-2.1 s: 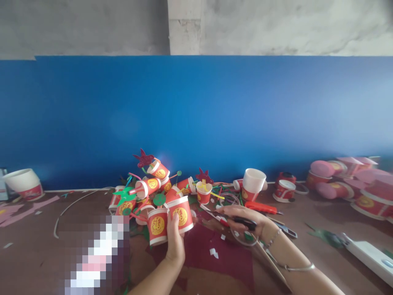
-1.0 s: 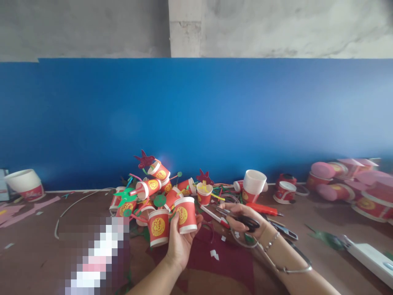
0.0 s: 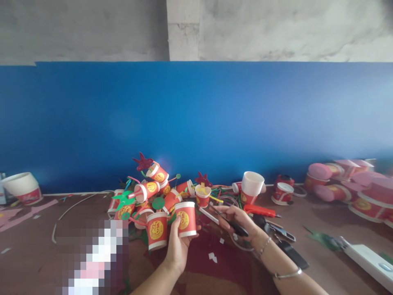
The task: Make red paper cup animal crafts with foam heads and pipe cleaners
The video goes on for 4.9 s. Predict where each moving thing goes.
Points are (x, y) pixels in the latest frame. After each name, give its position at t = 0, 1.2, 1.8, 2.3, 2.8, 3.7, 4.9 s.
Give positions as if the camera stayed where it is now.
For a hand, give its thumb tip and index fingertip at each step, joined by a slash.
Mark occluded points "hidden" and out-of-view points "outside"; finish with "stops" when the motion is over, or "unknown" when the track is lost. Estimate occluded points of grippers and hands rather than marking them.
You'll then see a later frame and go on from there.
red paper cup with gold emblem: (185, 219) (194, 221) (196, 219) (193, 215) stops
black-handled scissors: (231, 223) (210, 230) (214, 238) (223, 239) (222, 235) (216, 237) (215, 237)
left hand: (182, 215)/(187, 214) (194, 218)/(190, 208) (198, 227)/(189, 207) (188, 215)/(190, 215) (191, 218)/(192, 221) stops
right hand: (224, 215)/(210, 211) (204, 226)/(199, 209) (202, 225)/(204, 225) (205, 225)/(199, 220) (204, 222)/(203, 232) (207, 214)/(206, 233) (206, 212)/(206, 230)

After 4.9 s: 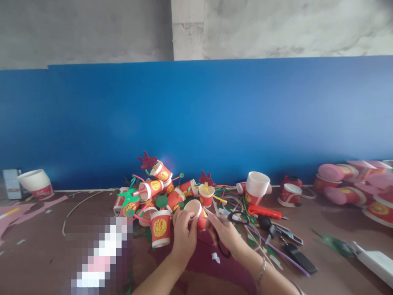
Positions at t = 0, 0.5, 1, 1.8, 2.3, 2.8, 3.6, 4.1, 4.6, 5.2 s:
red paper cup with gold emblem: (196, 215) (197, 215) (197, 215) (199, 216) (198, 214) (196, 211) (198, 219) (186, 215) (186, 214) (201, 223)
black-handled scissors: (218, 237) (221, 231) (220, 231) (222, 234) (223, 239) (233, 217) (223, 240) (215, 242) (214, 254) (214, 254)
left hand: (195, 217)/(196, 222) (196, 218)/(197, 222) (195, 218)/(196, 222) (198, 221)/(200, 226) (196, 218)/(198, 223) (191, 215)/(192, 217) (206, 225)/(191, 204) (196, 216)/(183, 206) (193, 215)/(179, 205) (206, 231)/(192, 205)
right hand: (210, 212)/(209, 229) (210, 214)/(209, 229) (209, 215)/(209, 232) (209, 214)/(209, 229) (207, 223)/(208, 232) (211, 211)/(213, 225) (206, 231)/(206, 215) (217, 232)/(209, 223) (225, 230)/(221, 233) (257, 221)/(252, 224)

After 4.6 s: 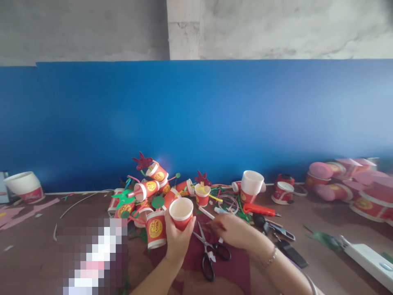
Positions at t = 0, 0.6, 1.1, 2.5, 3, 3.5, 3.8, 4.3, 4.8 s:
red paper cup with gold emblem: (182, 214) (197, 222) (195, 219) (189, 217) (189, 217) (191, 218) (193, 220) (189, 216) (191, 217)
long wooden stick: hidden (267, 264) (270, 257) (237, 259) (239, 259) (239, 260) (238, 263) (233, 260) (226, 263)
left hand: (189, 215)/(175, 205) (202, 230)/(188, 205) (199, 225)/(185, 204) (195, 221)/(185, 205) (194, 223)/(182, 205) (197, 225)/(186, 208) (201, 228)/(189, 207) (197, 221)/(184, 204) (199, 225)/(189, 207)
right hand: (221, 229)/(217, 232) (251, 219)/(247, 222) (242, 219)/(239, 220) (211, 235)/(208, 244) (212, 234)/(210, 245) (207, 233)/(207, 243) (205, 231)/(206, 240) (205, 233)/(207, 248) (200, 233)/(201, 247)

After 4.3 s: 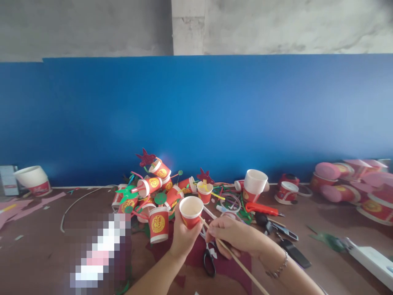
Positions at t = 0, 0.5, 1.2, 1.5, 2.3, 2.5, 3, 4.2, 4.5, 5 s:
long wooden stick: (235, 256) (228, 259) (219, 260) (217, 260) (213, 261) (211, 261) (210, 261) stops
right hand: (207, 229)/(209, 244) (202, 229)/(203, 243) (200, 230)/(199, 241) (199, 231)/(198, 241) (200, 238)/(200, 245) (201, 241)/(201, 247) (199, 241)/(199, 248) (195, 232)/(195, 243) (194, 226)/(192, 238) (193, 228)/(193, 239)

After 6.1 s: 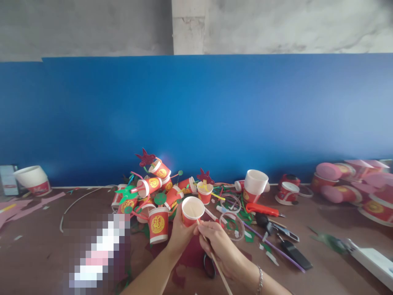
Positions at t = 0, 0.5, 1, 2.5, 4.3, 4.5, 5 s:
right hand: (197, 222)/(195, 234) (198, 217)/(198, 231) (199, 220)/(197, 230) (197, 221)/(199, 236) (195, 220)/(197, 233) (201, 235)/(202, 247) (234, 227)/(229, 227)

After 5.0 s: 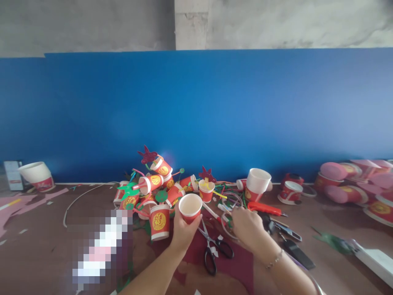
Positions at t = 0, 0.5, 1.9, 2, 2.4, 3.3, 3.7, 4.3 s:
red paper cup with gold emblem: (190, 209) (190, 207) (200, 214) stops
black-handled scissors: (212, 244) (212, 246) (205, 226) (206, 226) (208, 224) (208, 223) (206, 227) (204, 232)
left hand: (199, 213)/(187, 200) (199, 212)/(187, 200) (206, 222)/(198, 203) (204, 221)/(197, 203) (205, 223)/(200, 203) stops
right hand: (236, 225)/(230, 226) (223, 243)/(209, 230) (218, 222)/(204, 210) (216, 221)/(203, 211) (220, 223)/(204, 214) (218, 224)/(204, 218) (218, 225)/(204, 215) (218, 226)/(204, 215)

